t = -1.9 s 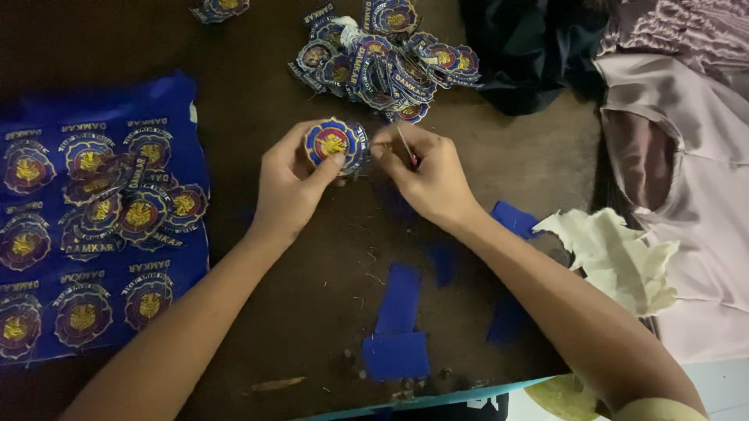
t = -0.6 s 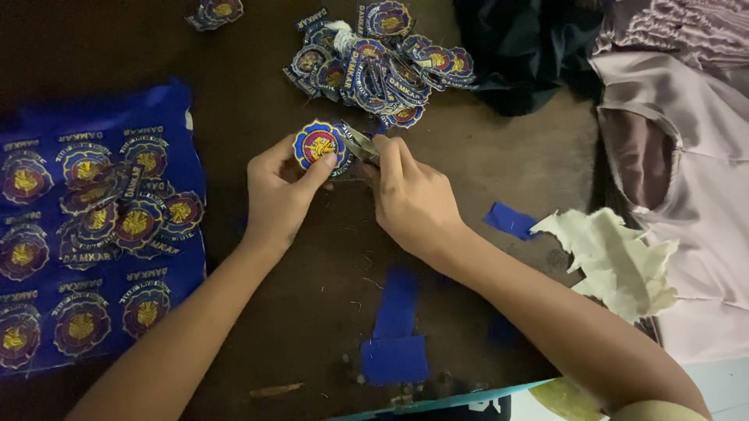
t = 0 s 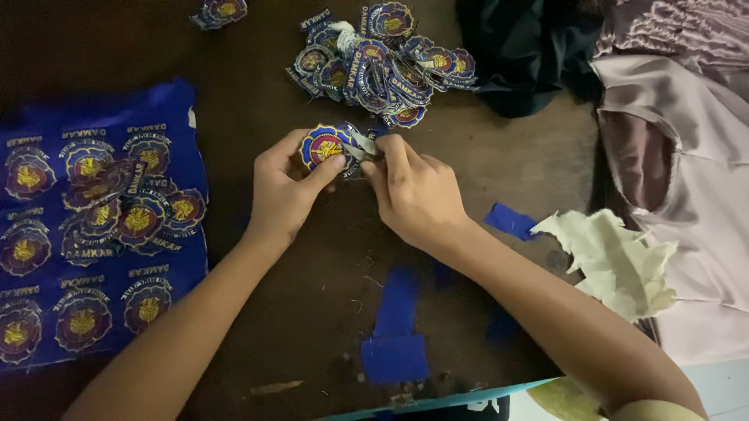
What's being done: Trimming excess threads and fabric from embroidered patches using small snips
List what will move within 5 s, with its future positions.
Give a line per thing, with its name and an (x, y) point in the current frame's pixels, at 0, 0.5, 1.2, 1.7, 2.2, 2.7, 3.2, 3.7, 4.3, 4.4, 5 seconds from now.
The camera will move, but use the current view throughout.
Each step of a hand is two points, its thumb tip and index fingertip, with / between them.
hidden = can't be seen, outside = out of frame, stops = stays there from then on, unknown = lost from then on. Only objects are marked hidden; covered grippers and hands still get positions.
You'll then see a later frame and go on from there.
red-handled thread snips: (369, 147) (365, 154) (366, 153) (372, 148) (366, 151) (369, 149) (369, 151) (369, 149) (368, 152) (373, 144) (408, 154)
left hand: (344, 158)/(333, 141) (345, 163)/(334, 150) (347, 163)/(337, 152) (349, 162)/(335, 140) (353, 169)/(340, 145) (352, 167)/(338, 142) (356, 171)/(343, 147) (354, 168)/(340, 142) (356, 169)/(339, 143) (354, 167)/(338, 143) (343, 154)/(338, 146)
right hand: (370, 166)/(381, 151) (369, 163)/(374, 156) (370, 161)/(376, 157) (371, 158)/(384, 149) (368, 162)/(377, 149) (373, 160)/(381, 151) (369, 163)/(380, 151) (369, 164)/(384, 151) (372, 159)/(382, 158) (379, 154)/(390, 152) (373, 154)/(369, 159)

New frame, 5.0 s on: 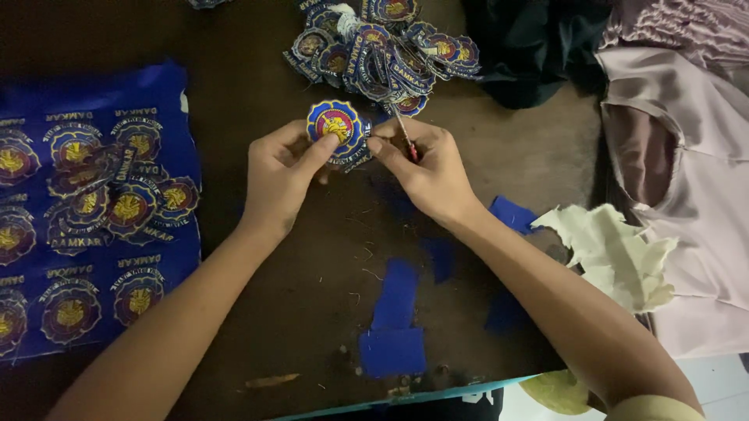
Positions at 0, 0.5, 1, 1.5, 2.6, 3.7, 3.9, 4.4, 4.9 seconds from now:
blue, red and gold embroidered patch: (337, 130) (342, 121) (384, 98) (366, 110) (362, 124) (318, 97) (305, 89) (312, 93) (314, 93)
red-handled thread snips: (408, 143) (413, 141) (451, 108) (433, 117) (408, 135) (432, 122) (399, 127) (386, 169) (392, 164)
left hand: (341, 141)/(336, 133) (346, 144)/(341, 126) (342, 148)/(344, 122) (350, 145)/(351, 135) (349, 153)/(348, 156) (319, 125)/(322, 125) (309, 122)/(313, 123) (319, 124)/(322, 129) (319, 125)/(323, 130)
right hand: (372, 142)/(369, 147) (378, 133)/(379, 147) (411, 100)/(409, 109) (393, 112)/(393, 121) (350, 138)/(362, 141) (393, 116)/(389, 123) (399, 107)/(382, 128) (383, 131)/(364, 162) (390, 127)/(369, 156)

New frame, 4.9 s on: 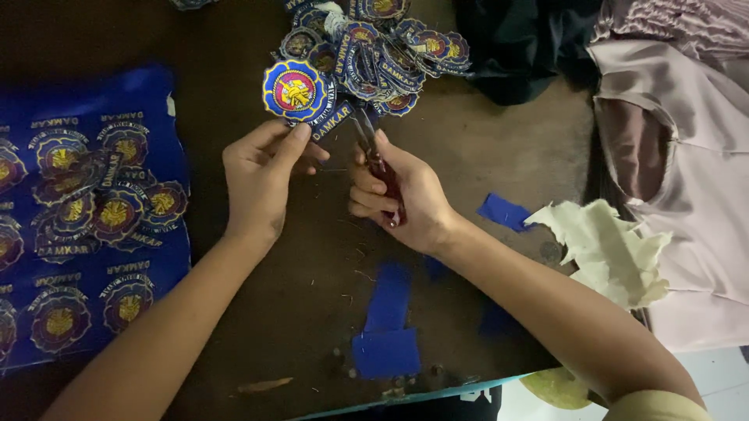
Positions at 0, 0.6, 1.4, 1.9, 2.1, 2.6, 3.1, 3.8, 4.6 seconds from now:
blue, red and gold embroidered patch: (300, 96) (306, 100) (311, 104) (312, 100) (309, 98) (304, 100) (307, 123) stops
red-handled thread snips: (379, 166) (376, 172) (352, 157) (351, 157) (348, 156) (350, 150) (344, 142) stops
left hand: (306, 127)/(311, 133) (313, 131)/(314, 135) (321, 135)/(318, 131) (323, 139)/(316, 134) (321, 138)/(316, 133) (323, 143)/(318, 137) (326, 144)/(323, 137) stops
right hand: (376, 128)/(357, 158) (371, 134)/(356, 163) (347, 174)/(361, 153) (346, 173)/(358, 150) (346, 175)/(357, 150) (350, 163)/(356, 139) (354, 158)/(353, 134) (351, 159)/(347, 137) (352, 162)/(351, 145)

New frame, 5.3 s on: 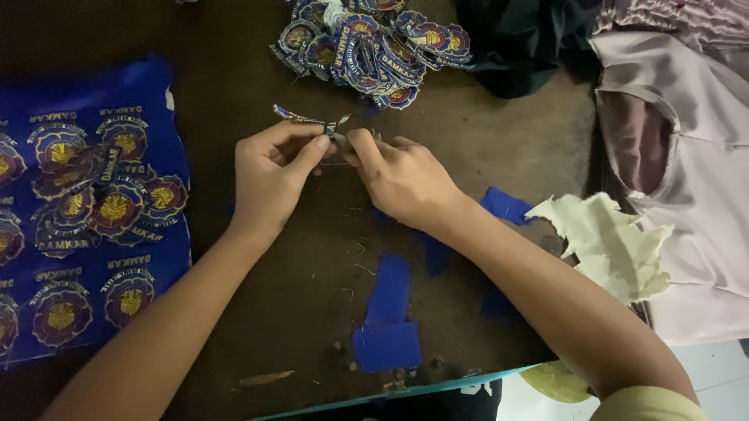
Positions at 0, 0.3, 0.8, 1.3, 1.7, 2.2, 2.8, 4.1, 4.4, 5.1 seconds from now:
blue, red and gold embroidered patch: (305, 119) (304, 114) (313, 111) (310, 108) (312, 107) (333, 115) (346, 110) (324, 119) (328, 123) (330, 122)
red-handled thread snips: (344, 141) (357, 131) (349, 140) (347, 141) (347, 139) (406, 120) (421, 117) (345, 154) (345, 155) (393, 135)
left hand: (323, 139)/(325, 132) (324, 139)/(324, 129) (327, 143)/(328, 139) (328, 142)/(327, 137) (330, 146)/(329, 142) (342, 157)/(337, 151) (339, 144)/(333, 145) (317, 128)/(313, 141) (320, 131)/(316, 144) (318, 122)/(319, 128)
right hand: (353, 155)/(355, 145) (360, 145)/(364, 134) (351, 155)/(356, 138) (353, 157)/(356, 142) (355, 151)/(357, 140) (365, 124)/(362, 133) (372, 116)/(371, 117) (350, 143)/(363, 150) (348, 147)/(360, 152) (363, 138)/(369, 139)

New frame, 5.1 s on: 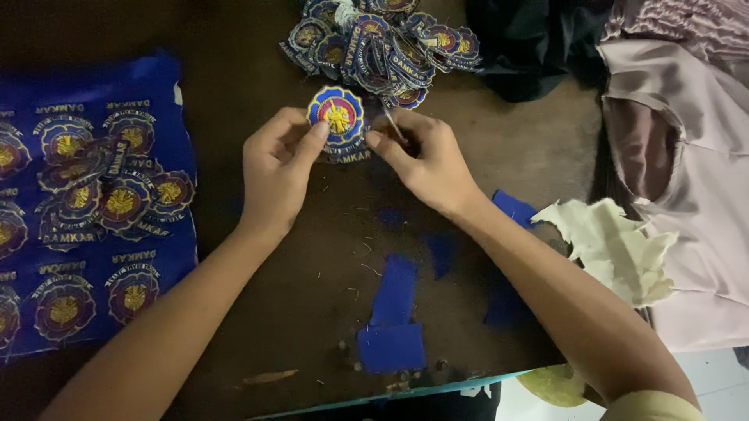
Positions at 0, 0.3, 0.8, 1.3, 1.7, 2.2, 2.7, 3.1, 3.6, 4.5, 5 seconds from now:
red-handled thread snips: (401, 137) (409, 132) (414, 128) (418, 122) (432, 111) (388, 121) (369, 133) stops
left hand: (328, 122)/(328, 127) (327, 124)/(330, 122) (327, 125)/(327, 121) (325, 127)/(331, 116) (357, 156)/(326, 115) (328, 134)/(331, 122) (335, 135)/(334, 129) stops
right hand: (372, 139)/(377, 140) (369, 140)/(374, 145) (395, 121)/(394, 116) (369, 130)/(367, 128) (379, 114)/(383, 120) (377, 140)/(391, 113) (372, 149)/(376, 133) (370, 150)/(375, 127) (368, 147)/(376, 125) (368, 151)/(378, 126) (367, 153)/(375, 130)

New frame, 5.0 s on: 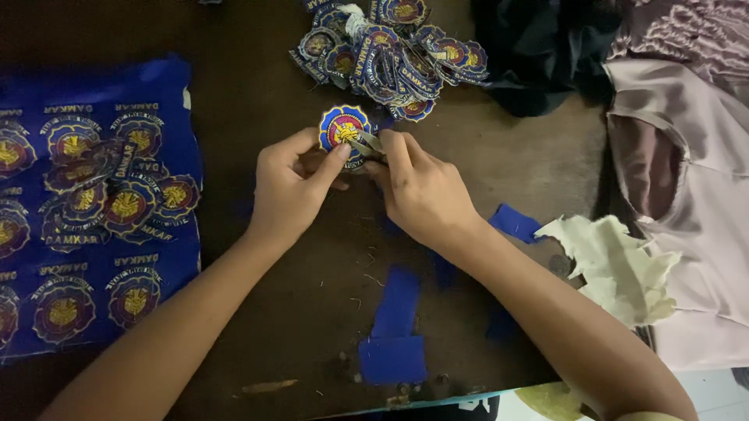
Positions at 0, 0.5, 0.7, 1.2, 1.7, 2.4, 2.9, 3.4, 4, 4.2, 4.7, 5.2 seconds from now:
blue, red and gold embroidered patch: (345, 133) (345, 133) (343, 133) (346, 137) (344, 135) (347, 139) (325, 121) (316, 116) (315, 119) (314, 120) (307, 119) (306, 118)
left hand: (348, 147)/(347, 141) (346, 146)/(346, 142) (344, 147)/(345, 141) (349, 150)/(348, 146) (347, 148)/(344, 145) (350, 152)/(347, 152) (322, 131)/(327, 123) (309, 125)/(311, 114) (343, 147)/(312, 114) (345, 147)/(306, 112) (336, 141)/(301, 109) (339, 143)/(304, 113)

